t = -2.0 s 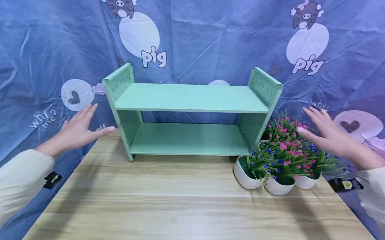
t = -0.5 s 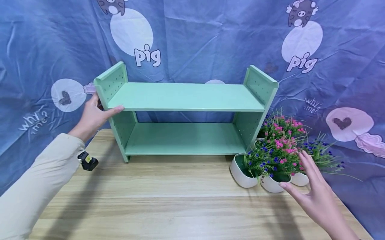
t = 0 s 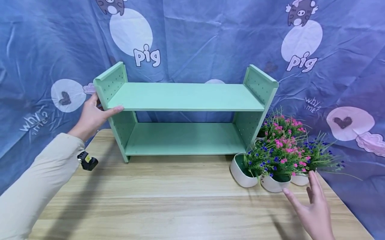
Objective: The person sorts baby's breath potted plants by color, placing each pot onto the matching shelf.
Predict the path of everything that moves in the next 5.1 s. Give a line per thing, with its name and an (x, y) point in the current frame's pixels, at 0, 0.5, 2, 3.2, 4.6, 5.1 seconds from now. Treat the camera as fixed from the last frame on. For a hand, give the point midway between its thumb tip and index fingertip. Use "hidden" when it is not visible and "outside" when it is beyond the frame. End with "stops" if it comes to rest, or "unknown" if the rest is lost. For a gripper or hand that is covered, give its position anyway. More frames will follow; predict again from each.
pink baby's breath in white pot: (278, 174) (278, 174) (280, 175) (301, 159) (281, 119) (255, 104)
right hand: (305, 181) (305, 183) (287, 180) (310, 169) (291, 128) (264, 110)

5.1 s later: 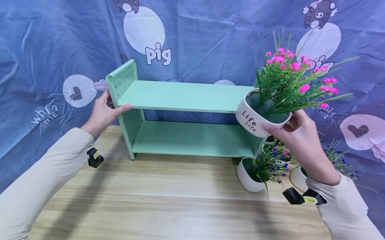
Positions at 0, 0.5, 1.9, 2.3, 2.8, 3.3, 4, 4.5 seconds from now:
pink baby's breath in white pot: (269, 107) (239, 94) (165, 79) (160, 80) (161, 80) (160, 78) stops
right hand: (277, 114) (246, 98) (176, 79) (172, 79) (175, 79) (172, 81) (170, 87) (173, 87)

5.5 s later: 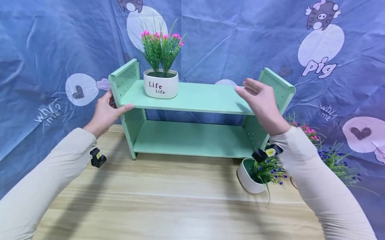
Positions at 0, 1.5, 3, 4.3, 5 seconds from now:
blue baby's breath in white pot: (256, 173) (256, 173) (259, 173) (254, 173) (228, 160)
right hand: (246, 81) (314, 163) (263, 179) (263, 182) (239, 168)

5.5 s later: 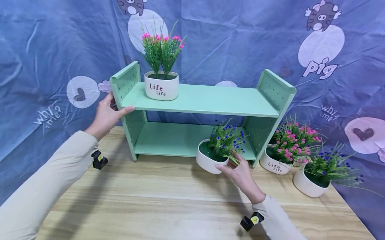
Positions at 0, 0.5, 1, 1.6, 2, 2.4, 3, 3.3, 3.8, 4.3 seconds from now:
blue baby's breath in white pot: (215, 151) (202, 143) (194, 139) (188, 135) (178, 133) (171, 131) (165, 130) stops
right hand: (228, 158) (214, 149) (204, 145) (199, 141) (189, 141) (181, 138) (177, 136) (177, 135) (178, 136) (186, 139)

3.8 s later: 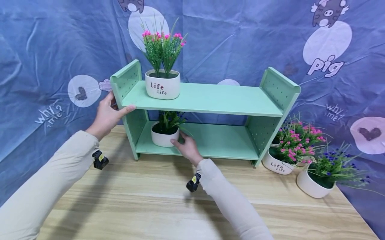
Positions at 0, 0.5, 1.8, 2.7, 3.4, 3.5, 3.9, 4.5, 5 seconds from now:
right hand: (179, 135) (188, 139) (253, 161) (320, 188) (332, 189) (332, 188) (329, 184) stops

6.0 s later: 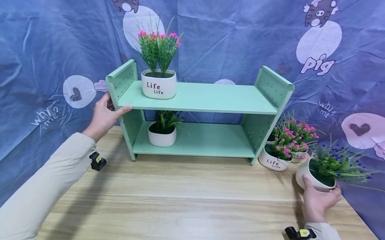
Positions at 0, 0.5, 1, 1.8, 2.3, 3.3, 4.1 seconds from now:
blue baby's breath in white pot: (321, 172) (328, 166) (326, 159) (292, 153) (259, 153) (225, 149) (221, 144)
right hand: (328, 179) (334, 174) (331, 169) (298, 165) (265, 165) (233, 155) (233, 149)

